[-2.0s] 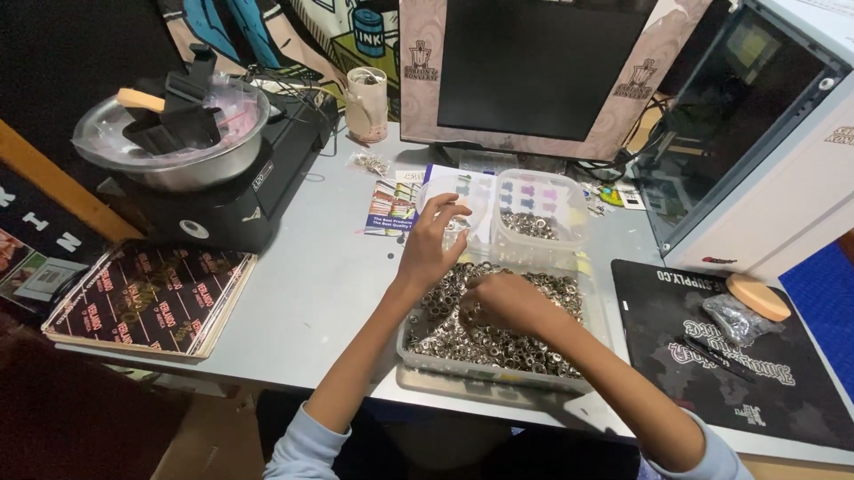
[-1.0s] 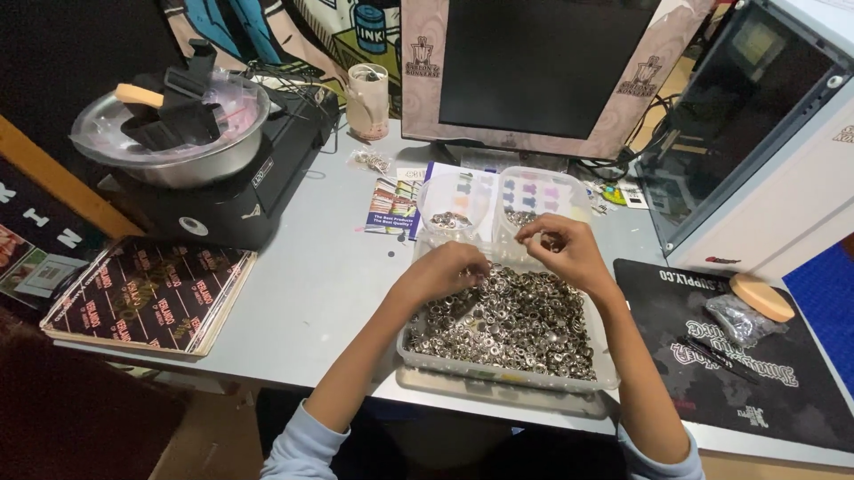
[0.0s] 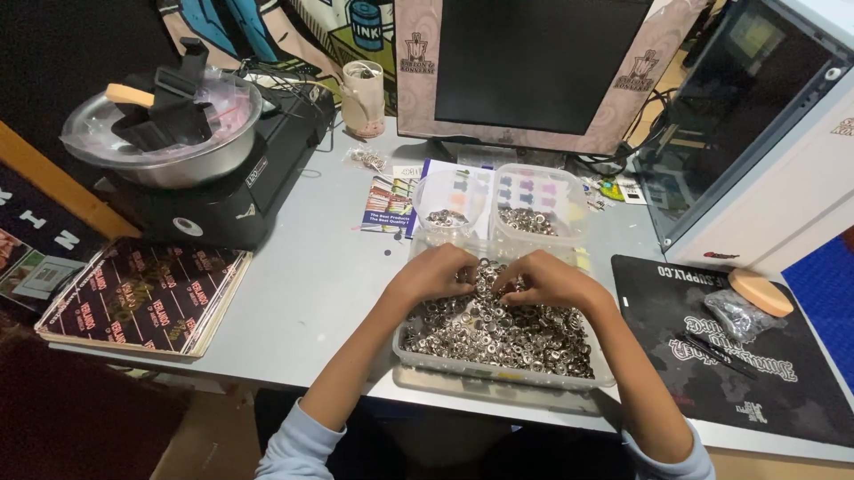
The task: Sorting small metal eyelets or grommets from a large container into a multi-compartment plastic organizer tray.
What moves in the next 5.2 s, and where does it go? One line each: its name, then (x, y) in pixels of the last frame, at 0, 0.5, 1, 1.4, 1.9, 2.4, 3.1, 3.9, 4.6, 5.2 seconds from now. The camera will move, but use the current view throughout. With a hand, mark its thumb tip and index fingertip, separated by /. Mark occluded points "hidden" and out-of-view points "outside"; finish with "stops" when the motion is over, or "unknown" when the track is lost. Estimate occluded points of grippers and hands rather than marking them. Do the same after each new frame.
small silver metal eyelet: hidden (490, 272) (505, 255) (537, 217) hidden hidden hidden hidden hidden hidden
small silver metal eyelet: hidden hidden hidden hidden hidden (494, 279) (495, 267) (516, 243) hidden hidden
left hand: (468, 291)/(472, 285) (490, 284)/(493, 263) (486, 272)/(491, 264) (469, 297)/(479, 278) (478, 310)/(453, 314) (490, 287)/(481, 281) (490, 273)/(491, 270) stops
right hand: (498, 302)/(491, 291) (498, 279)/(489, 270) (505, 259)/(502, 249) (531, 222)/(532, 210) (525, 273)/(541, 284) (498, 289)/(491, 290) (501, 272)/(498, 265) (523, 249)/(514, 244) (524, 287)/(526, 285) (498, 318)/(486, 310)

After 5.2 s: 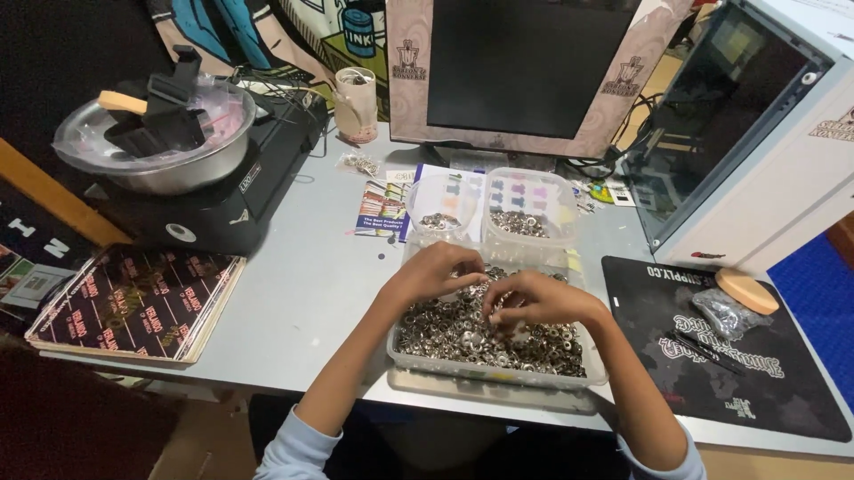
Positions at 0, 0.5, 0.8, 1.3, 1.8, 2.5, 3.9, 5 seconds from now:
small silver metal eyelet: (491, 317) (487, 289) (491, 284) (492, 273) (491, 275) hidden hidden hidden
left hand: (481, 280)/(481, 277) (481, 269)/(480, 269) (479, 271)/(480, 270) (486, 271)/(488, 270) (488, 280)/(486, 271) (441, 215)/(443, 196) (484, 287)/(486, 276) (461, 342)/(474, 342)
right hand: (491, 318)/(480, 311) (491, 296)/(484, 283) (494, 293)/(492, 281) (497, 282)/(490, 271) (495, 282)/(493, 266) (507, 295)/(496, 286) (498, 283)/(489, 273) (514, 253)/(508, 244)

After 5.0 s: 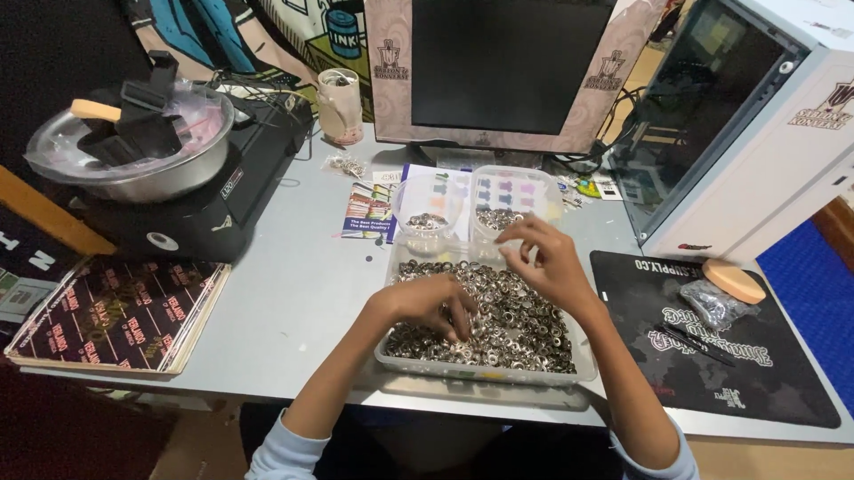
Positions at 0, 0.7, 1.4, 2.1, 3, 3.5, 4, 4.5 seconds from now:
small silver metal eyelet: hidden hidden hidden hidden hidden (478, 288) (478, 281) (459, 248)
left hand: (451, 342)/(464, 341) (456, 290)/(464, 286) (472, 282)/(476, 278) (457, 305)/(468, 301) (470, 299)/(477, 297) (476, 296)/(479, 288) (472, 287)/(473, 279) (458, 255)/(452, 245)
right hand: (501, 250)/(495, 242) (519, 287)/(513, 282) (489, 272)/(480, 267) (522, 236)/(517, 214) (501, 306)/(494, 301) (483, 291)/(482, 287) (485, 288)/(478, 279) (491, 295)/(482, 289)

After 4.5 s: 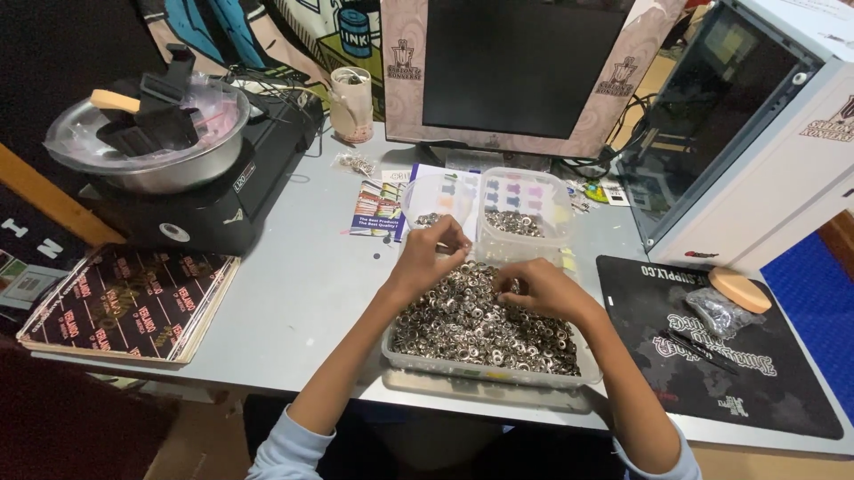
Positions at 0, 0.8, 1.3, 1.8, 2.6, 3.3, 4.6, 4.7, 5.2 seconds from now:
left hand: (466, 256)/(460, 246) (456, 239)/(464, 226) (474, 264)/(481, 260) (483, 299)/(489, 283) (484, 298)/(491, 274) (485, 301)/(490, 276) (485, 289)/(490, 270) (486, 291)/(490, 275) (482, 294)/(486, 279)
right hand: (499, 297)/(489, 291) (501, 317)/(493, 308) (501, 318)/(499, 315) (495, 304)/(492, 300) (495, 298)/(493, 293) (493, 297)/(491, 292) (493, 288)/(490, 286) (491, 288)/(490, 287) (494, 316)/(483, 314)

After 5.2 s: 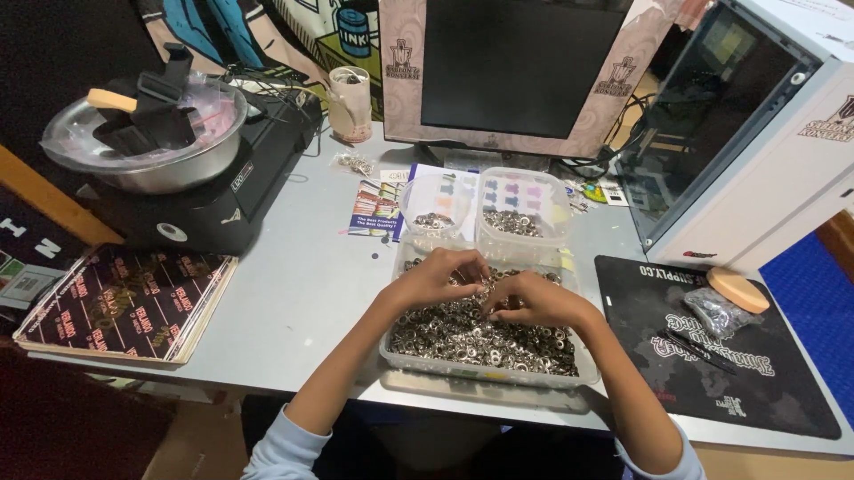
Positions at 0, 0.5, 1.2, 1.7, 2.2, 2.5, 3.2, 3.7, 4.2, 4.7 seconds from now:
small silver metal eyelet: hidden hidden (488, 282) (476, 245) hidden hidden hidden hidden hidden hidden
small silver metal eyelet: hidden hidden hidden hidden hidden hidden (493, 293) (479, 272) hidden hidden
left hand: (480, 293)/(484, 279) (481, 294)/(484, 280) (481, 294)/(491, 285) (474, 250)/(481, 241) (425, 216)/(434, 200) (443, 228)/(453, 213) (487, 300)/(493, 292) (480, 280)/(476, 279) (437, 220)/(434, 204) (452, 237)/(461, 230)
right hand: (492, 316)/(481, 314) (492, 318)/(481, 316) (492, 282)/(484, 277) (502, 284)/(498, 278) (515, 313)/(506, 302) (516, 314)/(506, 302) (500, 291)/(494, 286) (510, 283)/(505, 275) (534, 296)/(530, 289) (539, 303)/(533, 292)

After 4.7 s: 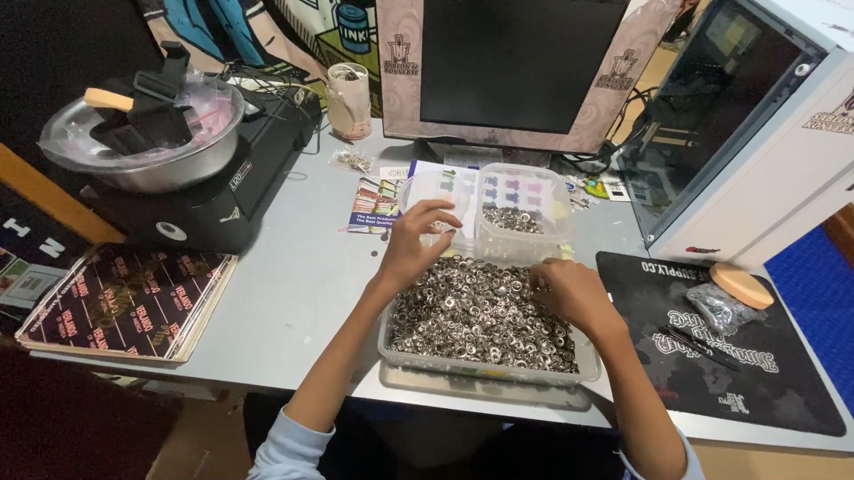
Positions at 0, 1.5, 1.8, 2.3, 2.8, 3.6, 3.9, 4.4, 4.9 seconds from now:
left hand: (451, 234)/(460, 227) (462, 318)/(473, 310) (460, 322)/(472, 313) (467, 330)/(478, 318) (481, 312)/(487, 298) (461, 325)/(470, 314) (465, 330)/(471, 320) (461, 328)/(469, 322) (469, 321)/(476, 309)
right hand: (539, 300)/(533, 289) (543, 249)/(540, 211) (520, 270)/(514, 263) (527, 298)/(515, 289) (507, 302)/(490, 297) (528, 258)/(526, 220) (530, 258)/(538, 205) (507, 292)/(496, 284) (506, 299)/(499, 295)

